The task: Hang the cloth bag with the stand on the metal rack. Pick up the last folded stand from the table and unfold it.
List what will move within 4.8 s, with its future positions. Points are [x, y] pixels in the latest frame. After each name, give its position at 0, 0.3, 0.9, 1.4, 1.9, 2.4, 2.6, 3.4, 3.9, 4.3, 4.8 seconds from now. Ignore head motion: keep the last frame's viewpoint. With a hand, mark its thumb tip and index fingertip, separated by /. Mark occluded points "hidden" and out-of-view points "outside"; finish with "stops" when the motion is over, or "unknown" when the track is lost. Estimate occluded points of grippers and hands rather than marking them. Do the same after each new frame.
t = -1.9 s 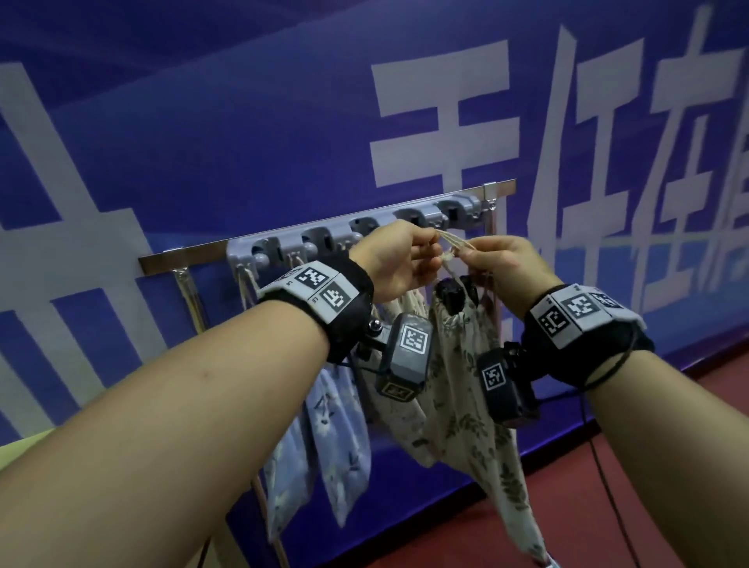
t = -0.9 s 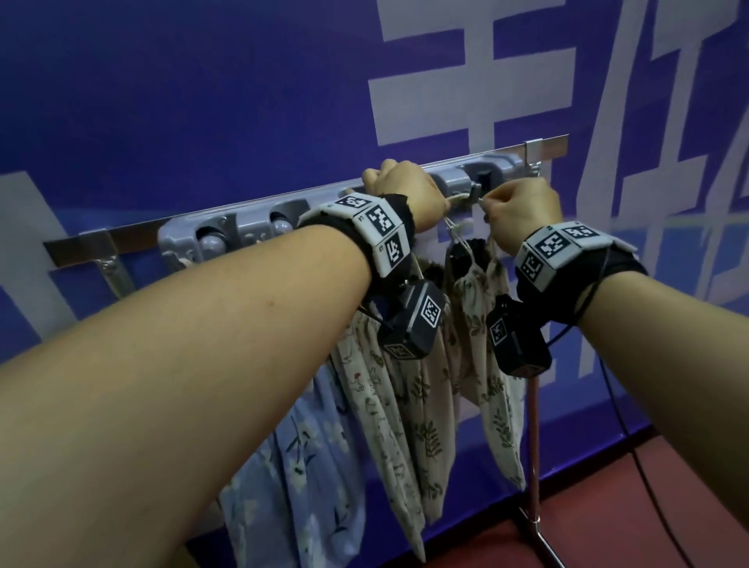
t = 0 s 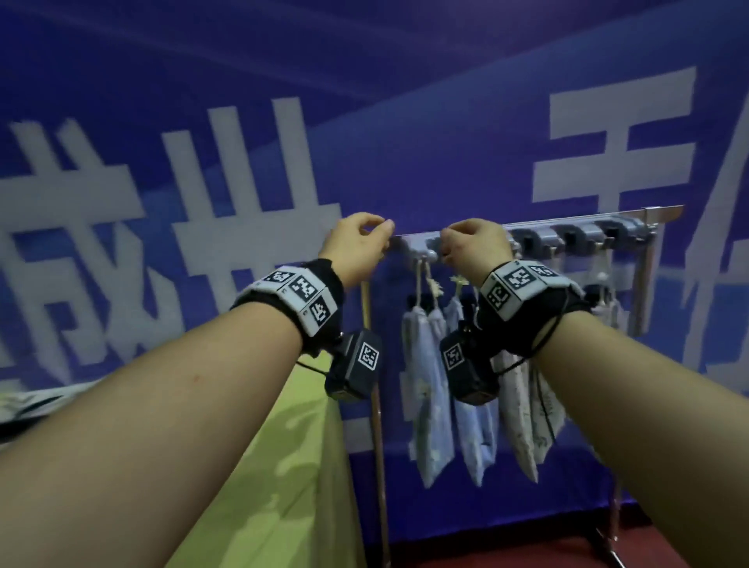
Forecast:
black pump-like stand with T-handle and hose: [23, 422] [23, 422] [23, 422] [17, 443] outside outside outside [10, 415] [15, 424] [23, 425] [32, 413]
left hand: [390, 222]/[388, 228] [154, 320]/[168, 330] [68, 414]/[90, 425] [71, 421]/[96, 425] [52, 407]/[53, 405] [28, 413]/[32, 412] [36, 413]/[38, 415] outside/[46, 402] outside outside [21, 410]/[34, 404]
right hand: [439, 233]/[440, 241] [254, 316]/[253, 319] [166, 404]/[189, 375] [166, 418]/[181, 412] [168, 400]/[179, 388] [180, 407]/[170, 406] [170, 394]/[214, 366] [216, 374]/[223, 373] [238, 367]/[233, 376] [250, 369]/[236, 386] [231, 376]/[218, 394]

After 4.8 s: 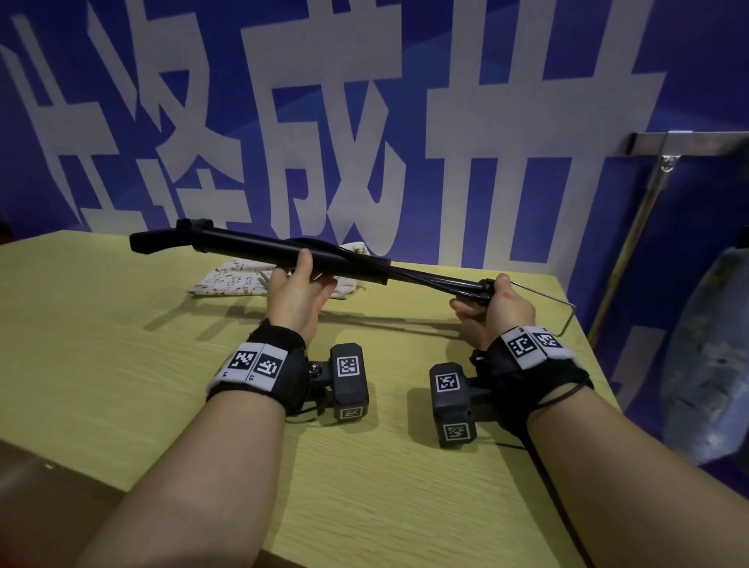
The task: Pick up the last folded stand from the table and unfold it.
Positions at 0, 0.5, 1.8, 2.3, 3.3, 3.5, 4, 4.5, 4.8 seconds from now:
black pump-like stand with T-handle and hose: [318, 260] [328, 258] [383, 262] [387, 257] [438, 269] [446, 264] [457, 286] [468, 287] [479, 285]
left hand: [307, 255]/[307, 254] [341, 264]/[340, 262] [329, 249]/[335, 255] [328, 251]/[333, 255] [397, 276]/[392, 267] [350, 287]/[361, 276] [313, 240]/[342, 249] [327, 248]/[332, 252] [334, 255]/[345, 257]
right hand: [493, 274]/[478, 290] [468, 268]/[442, 290] [487, 257]/[479, 252] [447, 259]/[484, 249] [456, 256]/[446, 264] [470, 256]/[462, 263] [477, 263]/[475, 273] [480, 261]/[482, 277] [500, 259]/[495, 281]

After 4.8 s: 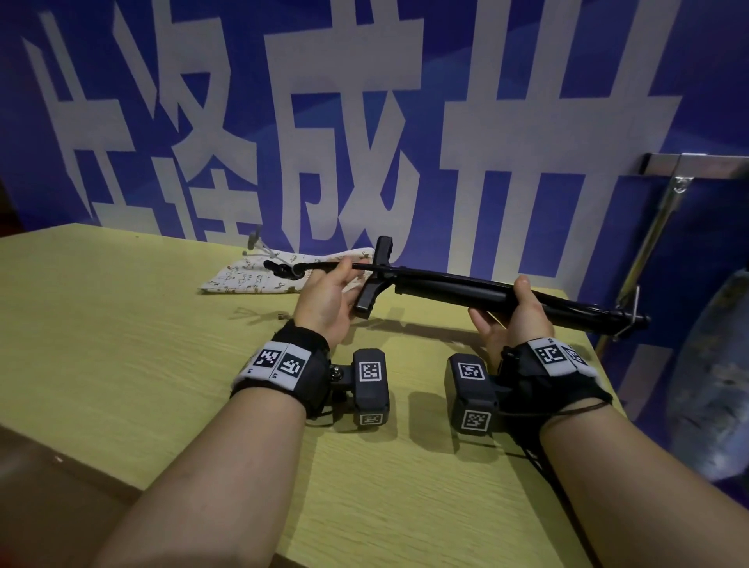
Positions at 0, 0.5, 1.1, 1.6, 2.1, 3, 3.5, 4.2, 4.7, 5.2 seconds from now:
black pump-like stand with T-handle and hose: [491, 296] [490, 294] [516, 302] [519, 303] [516, 299] [525, 308] [521, 309] [460, 303] [468, 296] [457, 299]
small metal needle: [287, 315] [287, 315] [287, 315] [287, 315] [287, 315] [287, 315] [300, 318] [382, 259] [404, 285] [410, 296]
left hand: [348, 260]/[358, 263] [349, 267]/[353, 270] [373, 281]/[379, 273] [407, 275]/[401, 279] [395, 282]/[397, 278] [264, 284]/[272, 285] [292, 320]/[274, 317] [376, 272]/[385, 266] [409, 289]/[415, 290] [343, 313]/[325, 333]
right hand: [513, 272]/[506, 293] [508, 268]/[495, 289] [456, 271]/[469, 289] [460, 269]/[474, 292] [444, 275]/[452, 293] [455, 285]/[468, 304] [451, 293]/[469, 312] [440, 309]/[443, 313] [414, 302]/[404, 302] [414, 307]/[409, 314]

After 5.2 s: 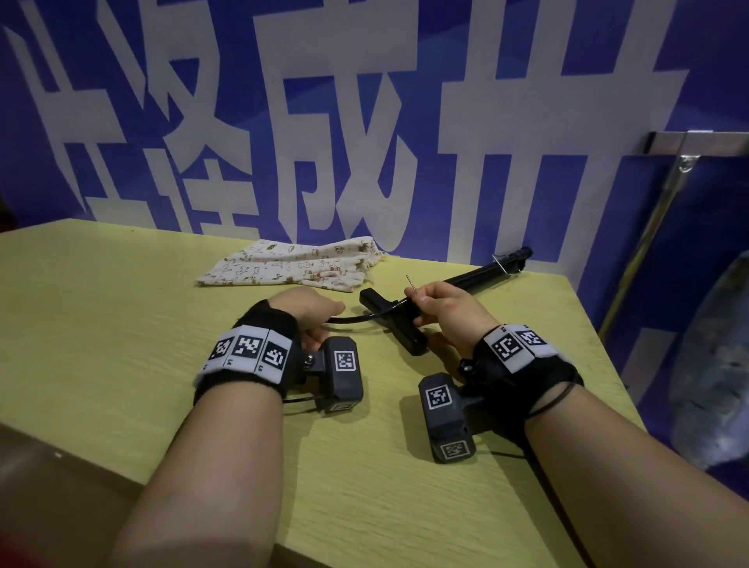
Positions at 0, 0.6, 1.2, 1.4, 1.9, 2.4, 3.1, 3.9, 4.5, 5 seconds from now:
black pump-like stand with T-handle and hose: [459, 286] [461, 285] [464, 299] [463, 302] [471, 321] [503, 310] [510, 309] [509, 309] [507, 312] [505, 314]
small metal needle: [411, 283] [404, 286] [426, 270] [428, 265] [426, 251] [409, 256] [407, 257] [407, 259] [401, 258] [398, 251]
left hand: [342, 302]/[325, 323] [331, 261]/[333, 274] [339, 237]/[354, 247] [332, 219]/[362, 253] [371, 242]/[395, 261] [376, 245]/[398, 246] [384, 248]/[404, 251] [386, 251]/[405, 251] [395, 257]/[408, 256] [394, 251]/[404, 252]
right hand: [414, 294]/[409, 302] [410, 297]/[405, 302] [432, 286]/[423, 289] [434, 279]/[426, 281] [430, 266]/[428, 263] [420, 255]/[415, 250] [421, 258]/[413, 253] [414, 265]/[409, 260] [408, 268]/[407, 263] [405, 261]/[400, 268]

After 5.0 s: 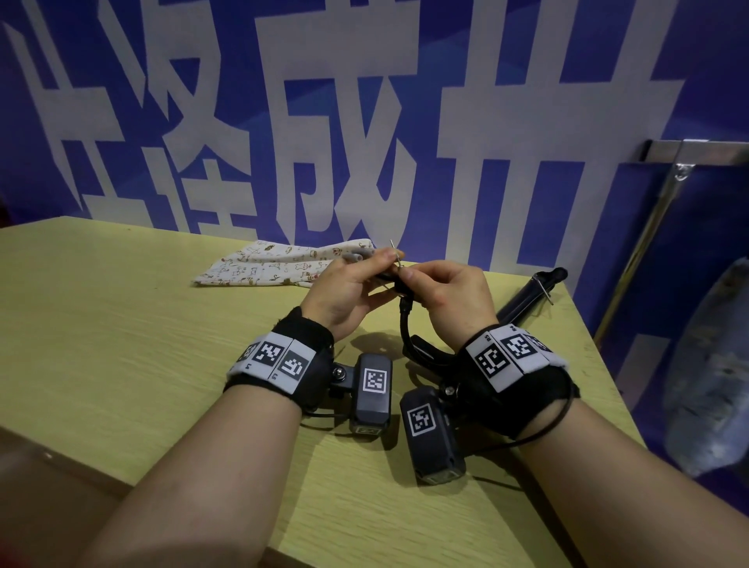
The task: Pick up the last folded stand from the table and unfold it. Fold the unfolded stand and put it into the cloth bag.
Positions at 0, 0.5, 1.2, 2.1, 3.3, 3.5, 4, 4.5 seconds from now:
black pump-like stand with T-handle and hose: [501, 319] [502, 318] [485, 321] [453, 306] [501, 272] [517, 276] stops
white drawstring bag with small brown print: [283, 263] [283, 263] [283, 263] [283, 263] [283, 263] [283, 263] [330, 253] [322, 302]
left hand: [391, 254]/[402, 255] [396, 262]/[407, 262] [350, 272]/[345, 268] [399, 288]/[389, 268] [326, 215]/[318, 226] [356, 279]/[359, 283] [376, 296]/[359, 302] [353, 340]/[344, 350]
right hand: [402, 264]/[398, 271] [405, 263]/[399, 273] [496, 283]/[501, 273] [446, 303]/[432, 307] [497, 256]/[490, 261] [519, 257]/[505, 262] [516, 264]/[504, 270] [519, 255]/[504, 265]

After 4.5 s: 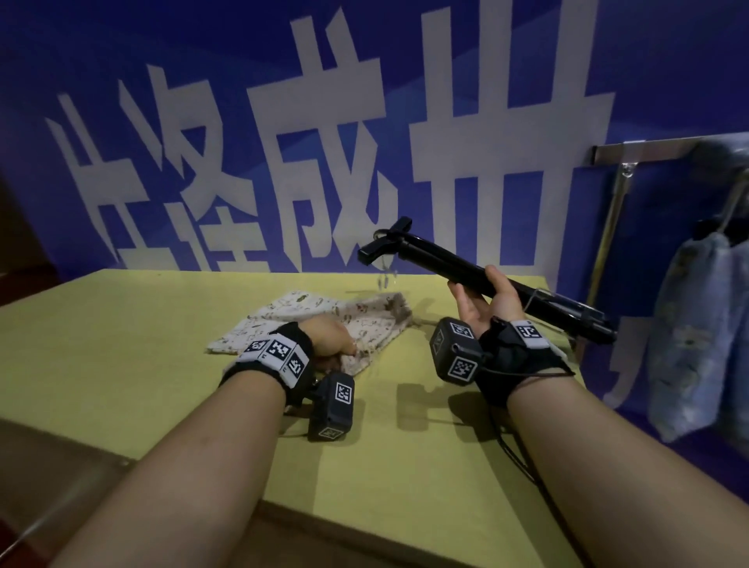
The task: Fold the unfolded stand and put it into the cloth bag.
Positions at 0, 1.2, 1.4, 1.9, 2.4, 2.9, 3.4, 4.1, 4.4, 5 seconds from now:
black pump-like stand with T-handle and hose: [482, 281] [556, 260] [566, 266] [558, 280] [549, 290] [520, 296] [522, 283] [507, 185] [482, 180] [434, 160]
white drawstring bag with small brown print: [314, 322] [389, 332] [389, 321] [374, 303] [373, 310] [379, 325] [383, 332] [406, 325] [421, 328] [409, 322]
left hand: [352, 350]/[346, 359] [365, 296]/[366, 296] [345, 296]/[356, 281] [326, 280]/[339, 245] [328, 275]/[350, 233] [342, 275]/[368, 226] [346, 268]/[380, 223] [363, 220]/[385, 173] [390, 203]/[419, 148] [365, 27]/[392, 108]
right hand: [478, 263]/[470, 272] [571, 241]/[549, 252] [584, 244]/[558, 257] [570, 258]/[545, 271] [549, 264]/[543, 283] [525, 268]/[513, 293] [526, 249]/[517, 275] [487, 187]/[496, 190] [452, 187]/[463, 196] [406, 154]/[428, 124]

